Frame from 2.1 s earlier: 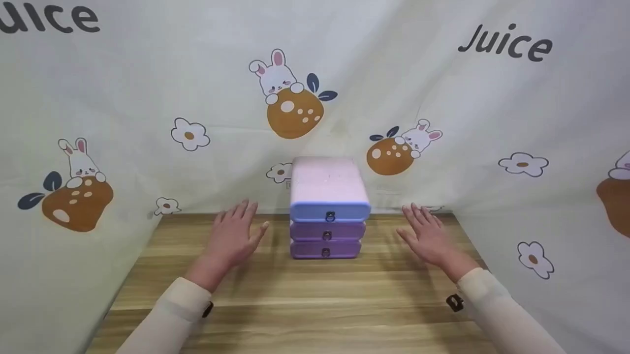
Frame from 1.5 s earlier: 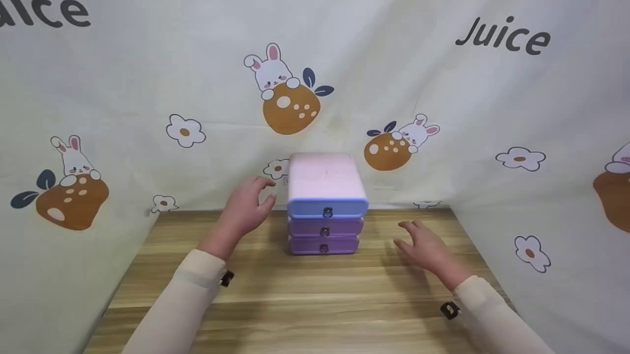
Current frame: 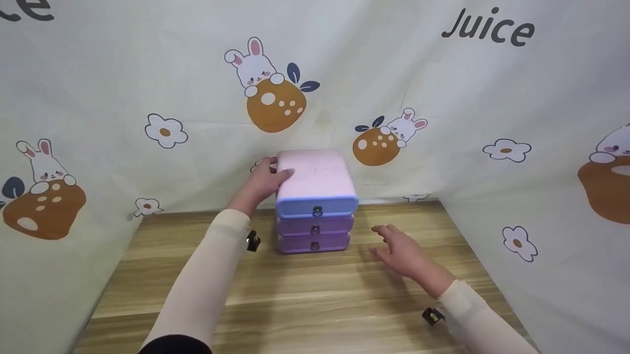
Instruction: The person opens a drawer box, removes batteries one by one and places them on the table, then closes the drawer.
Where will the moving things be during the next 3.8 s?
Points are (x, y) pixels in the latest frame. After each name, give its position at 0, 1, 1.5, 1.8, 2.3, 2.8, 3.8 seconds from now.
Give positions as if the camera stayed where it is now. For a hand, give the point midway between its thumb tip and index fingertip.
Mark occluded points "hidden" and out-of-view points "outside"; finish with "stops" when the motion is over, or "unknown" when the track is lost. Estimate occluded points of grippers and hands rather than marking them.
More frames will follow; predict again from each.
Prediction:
right hand: (367, 242) (315, 230) (311, 231) (312, 230) (312, 230) (312, 230) (315, 237)

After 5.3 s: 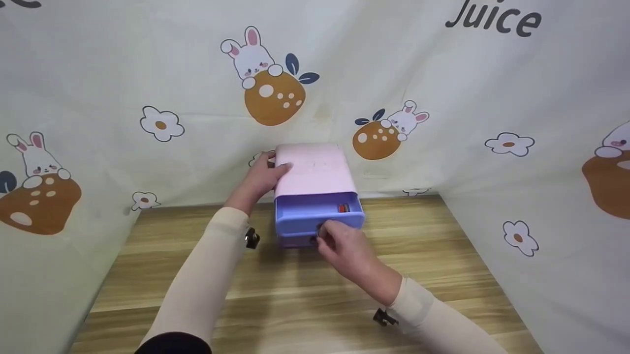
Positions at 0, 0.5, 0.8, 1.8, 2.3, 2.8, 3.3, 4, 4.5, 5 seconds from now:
right hand: (317, 243) (319, 247) (319, 249) (320, 257) (322, 258) (321, 261) (321, 264) (321, 265) (331, 262) (331, 228)

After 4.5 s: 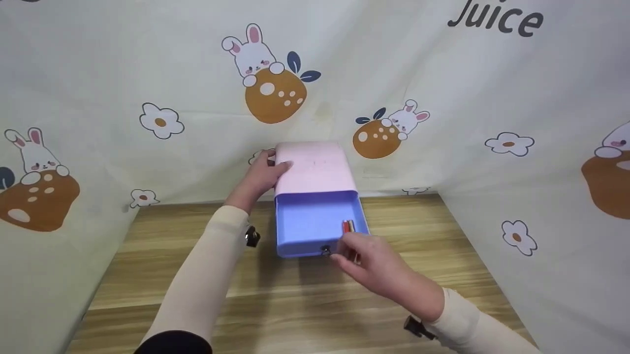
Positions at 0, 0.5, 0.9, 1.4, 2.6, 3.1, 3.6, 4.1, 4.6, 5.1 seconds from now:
right hand: (332, 261) (331, 227) (325, 224) (330, 230) (334, 231) (337, 234) (334, 233) (333, 232) (329, 232) (327, 232)

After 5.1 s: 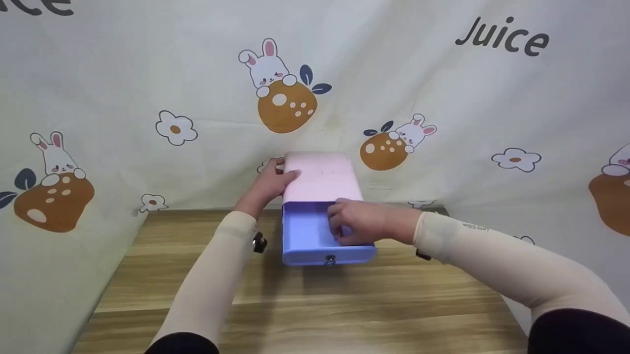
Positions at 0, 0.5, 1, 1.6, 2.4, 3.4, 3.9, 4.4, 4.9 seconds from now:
red battery: hidden (341, 223) (354, 211) (369, 199) (379, 192) (379, 197) (380, 200) (376, 201) (375, 203)
right hand: (333, 242) (333, 229) (347, 218) (362, 204) (372, 197) (372, 203) (372, 205) stops

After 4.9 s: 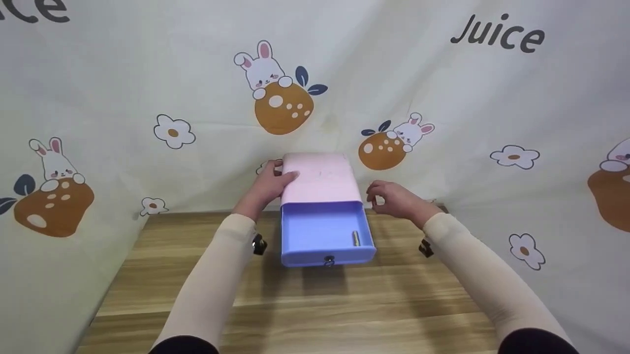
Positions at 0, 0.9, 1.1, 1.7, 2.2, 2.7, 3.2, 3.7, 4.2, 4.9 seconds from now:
red battery: (374, 203) (373, 209) (373, 211) (371, 216) (370, 220) hidden hidden hidden hidden hidden
right hand: (367, 208) (367, 214) (366, 217) (366, 222) (363, 227) (363, 226) (362, 228) (362, 229) (363, 228) (363, 218)

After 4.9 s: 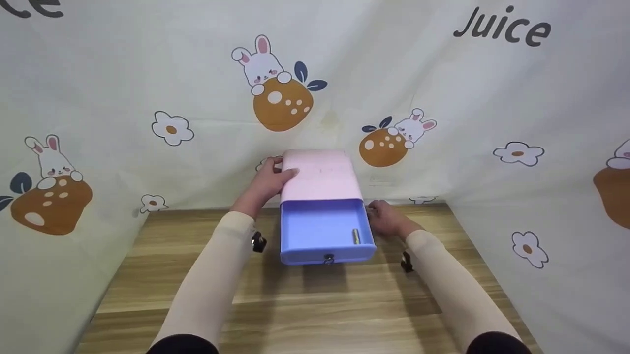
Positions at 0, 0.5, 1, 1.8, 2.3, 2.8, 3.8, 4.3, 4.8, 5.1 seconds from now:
right hand: (364, 215) (374, 205) (369, 202) (343, 222) (340, 226) (343, 230) (346, 230) (348, 232) (345, 228) (342, 228)

